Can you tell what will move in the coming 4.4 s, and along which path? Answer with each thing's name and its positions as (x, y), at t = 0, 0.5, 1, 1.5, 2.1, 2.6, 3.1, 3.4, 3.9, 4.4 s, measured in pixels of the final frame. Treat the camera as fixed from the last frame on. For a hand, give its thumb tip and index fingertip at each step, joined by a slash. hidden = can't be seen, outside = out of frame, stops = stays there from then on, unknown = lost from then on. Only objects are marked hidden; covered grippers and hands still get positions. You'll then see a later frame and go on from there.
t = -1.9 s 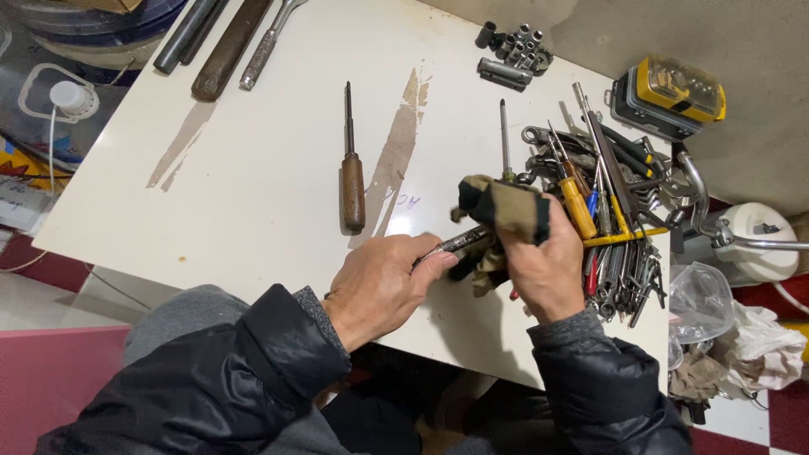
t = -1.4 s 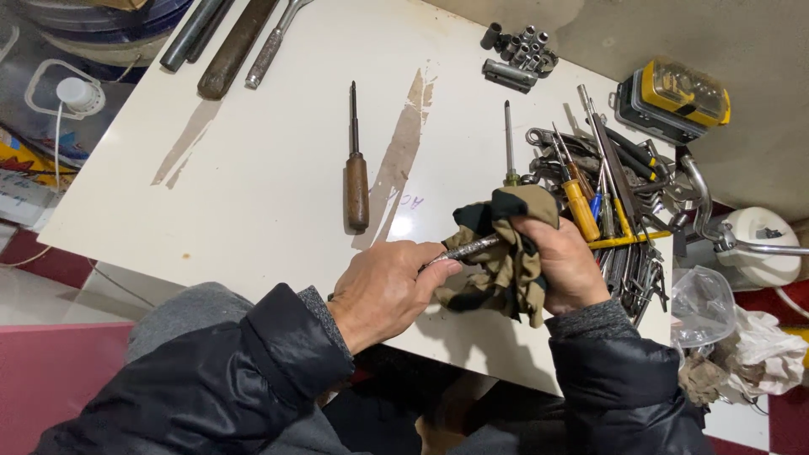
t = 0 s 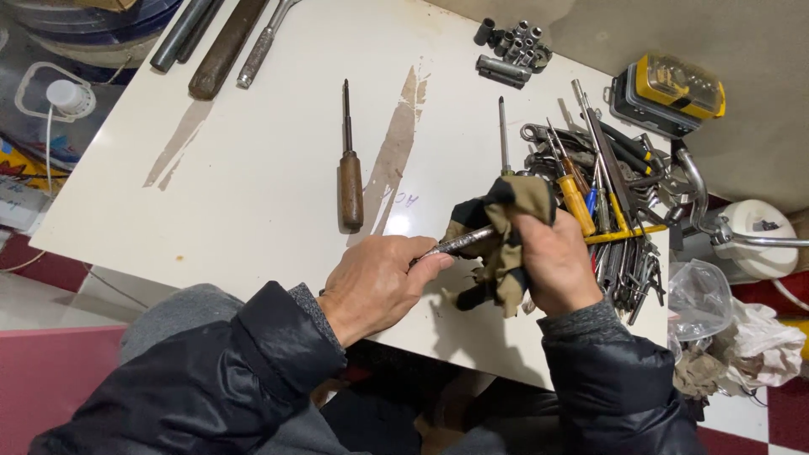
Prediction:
metal breaker bar wrench: (445, 246) (449, 243) (463, 249) (468, 237) (474, 258) (456, 245) (452, 252) (465, 253) (448, 246) (473, 249)
tan and black camouflage rag: (501, 238) (534, 218) (535, 215) (546, 212) (519, 233) (507, 227) (498, 235) (510, 231) (489, 233) (515, 224)
left hand: (444, 259)/(436, 263) (449, 253)/(441, 257) (463, 263)/(454, 276) (453, 244)/(458, 263) (466, 257)/(470, 299) (462, 256)/(441, 273) (453, 255)/(435, 277) (472, 258)/(449, 287) (454, 259)/(427, 268) (469, 250)/(459, 291)
right hand: (507, 216)/(496, 219) (547, 191)/(534, 166) (507, 205)/(525, 167) (569, 170)/(550, 154) (508, 201)/(498, 194) (495, 188)/(497, 180) (491, 199)/(496, 186) (498, 197)/(501, 184) (481, 193)/(486, 186) (522, 185)/(519, 182)

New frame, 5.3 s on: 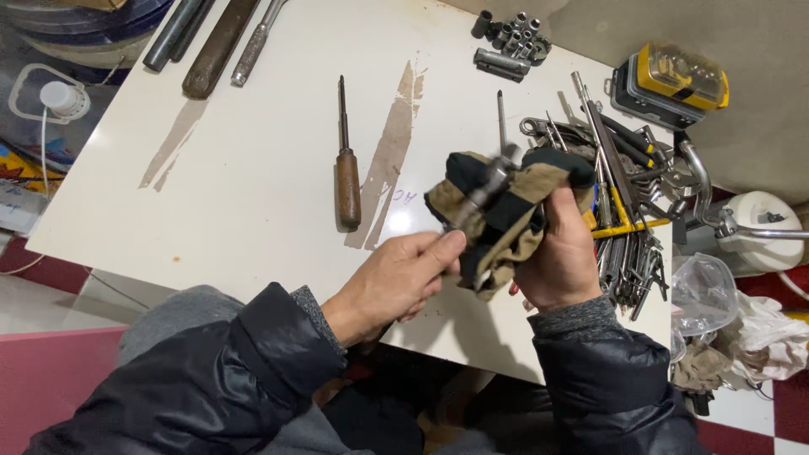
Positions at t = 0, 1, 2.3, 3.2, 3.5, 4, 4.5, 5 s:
metal breaker bar wrench: (455, 222) (377, 190) (468, 243) (461, 248) (458, 255) (446, 248) stops
tan and black camouflage rag: (508, 215) (493, 220) (537, 226) (532, 226) (495, 245) (482, 235) (494, 248) (484, 243)
left hand: (452, 231)/(450, 272) (421, 206)/(408, 214) (457, 251)/(458, 289) (461, 254)/(441, 272) (459, 263)/(440, 273) (450, 256)/(431, 269) stops
right hand: (548, 167)/(500, 154) (553, 218)/(539, 200) (578, 157)/(544, 163) (588, 183)/(533, 172) (498, 213)/(507, 191) (484, 221)/(480, 196) (519, 189)/(508, 183) (494, 198)/(486, 184)

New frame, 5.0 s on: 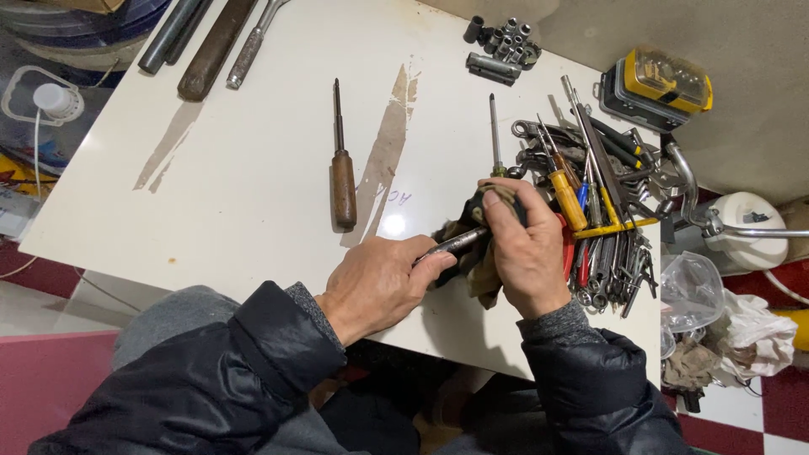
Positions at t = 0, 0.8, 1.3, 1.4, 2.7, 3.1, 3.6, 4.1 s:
metal breaker bar wrench: (446, 245) (449, 246) (437, 265) (438, 262) (442, 261) (443, 271) (441, 256) (438, 257)
tan and black camouflage rag: (478, 240) (489, 249) (465, 261) (465, 261) (484, 245) (467, 255) (485, 249) (472, 252)
left hand: (448, 253)/(432, 268) (453, 254)/(437, 265) (442, 271)/(422, 279) (444, 268)/(426, 276) (453, 267)/(437, 270) (445, 282)/(426, 277) (445, 264)/(428, 263) (439, 265)/(424, 266)
right hand: (487, 196)/(478, 182) (508, 195)/(492, 175) (460, 241)/(451, 217) (466, 230)/(457, 209) (493, 202)/(486, 204) (453, 245)/(471, 246) (490, 213)/(482, 214) (468, 234)/(474, 233)

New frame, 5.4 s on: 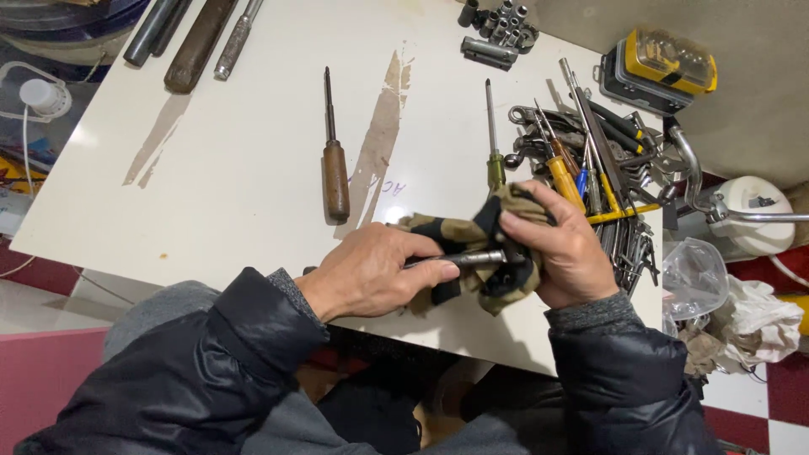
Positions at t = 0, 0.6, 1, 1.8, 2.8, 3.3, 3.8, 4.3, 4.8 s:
metal breaker bar wrench: (449, 259) (452, 232) (456, 242) (433, 233) (440, 235) (448, 223) (439, 233) (440, 237) (429, 232)
tan and black camouflage rag: (490, 248) (499, 220) (503, 223) (477, 221) (494, 245) (468, 222) (485, 260) (489, 263) (479, 250)
left hand: (451, 266)/(440, 279) (447, 234)/(442, 262) (452, 242)/(447, 271) (437, 240)/(432, 253) (448, 243)/(434, 253) (442, 224)/(436, 257) (445, 234)/(424, 259) (445, 241)/(424, 258) (445, 236)/(432, 251)
right hand: (507, 218)/(499, 193) (537, 190)/(510, 173) (544, 171)/(532, 167) (503, 199)/(496, 183) (520, 188)/(501, 188) (471, 205)/(472, 181) (514, 180)/(485, 186) (507, 188)/(480, 196) (480, 216)/(469, 196)

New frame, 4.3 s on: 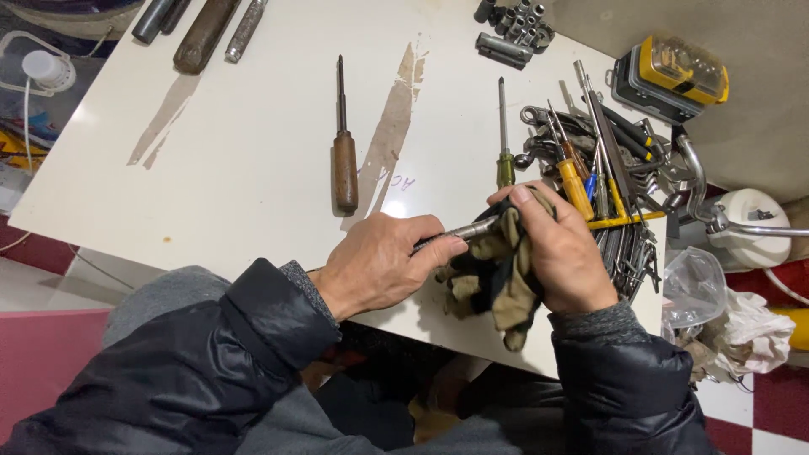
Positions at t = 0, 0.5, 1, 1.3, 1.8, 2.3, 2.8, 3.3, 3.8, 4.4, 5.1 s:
metal breaker bar wrench: (455, 234) (445, 228) (432, 218) (442, 228) (448, 246) (426, 224) (435, 223) (433, 222) (436, 227) (439, 228) (431, 232)
tan and black camouflage rag: (501, 263) (493, 248) (509, 251) (482, 209) (492, 277) (508, 243) (491, 257) (500, 233) (491, 255) (488, 245) (481, 249)
left hand: (460, 238)/(437, 255) (461, 233)/(446, 247) (443, 223)/(422, 232) (442, 229)/(426, 244) (456, 246)/(432, 254) (437, 227)/(428, 233) (437, 226)/(420, 238) (437, 221)/(419, 240) (440, 234)/(419, 242) (440, 228)/(427, 248) (441, 237)/(417, 248)
right hand: (523, 188)/(495, 194) (496, 215)/(486, 194) (531, 182)/(516, 192) (489, 219)/(478, 189) (491, 232)/(479, 223) (538, 198)/(522, 180) (500, 232)/(491, 212) (531, 192)/(520, 175) (507, 203)/(502, 191) (505, 224)/(505, 207) (500, 233)/(500, 218)

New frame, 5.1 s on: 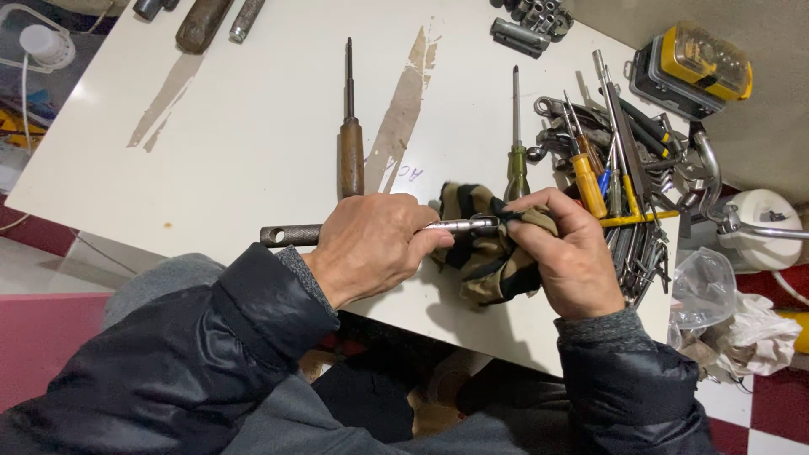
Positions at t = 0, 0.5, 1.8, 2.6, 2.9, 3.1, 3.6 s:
metal breaker bar wrench: (440, 226) (440, 226) (446, 237) (434, 219) (454, 223) (442, 222) (432, 207)
tan and black camouflage rag: (490, 245) (493, 246) (493, 259) (485, 247) (486, 250) (484, 255) (452, 252)
left hand: (451, 232)/(425, 242) (449, 234)/(425, 237) (454, 247)/(425, 240) (445, 225)/(424, 221) (447, 223)/(428, 244) (445, 223)/(423, 237) (443, 214)/(411, 222)
right hand: (511, 229)/(512, 213) (512, 222)/(511, 202) (513, 226)/(512, 210) (501, 220)/(498, 200) (510, 218)/(506, 208) (511, 211)/(504, 202) (458, 289)/(440, 247)

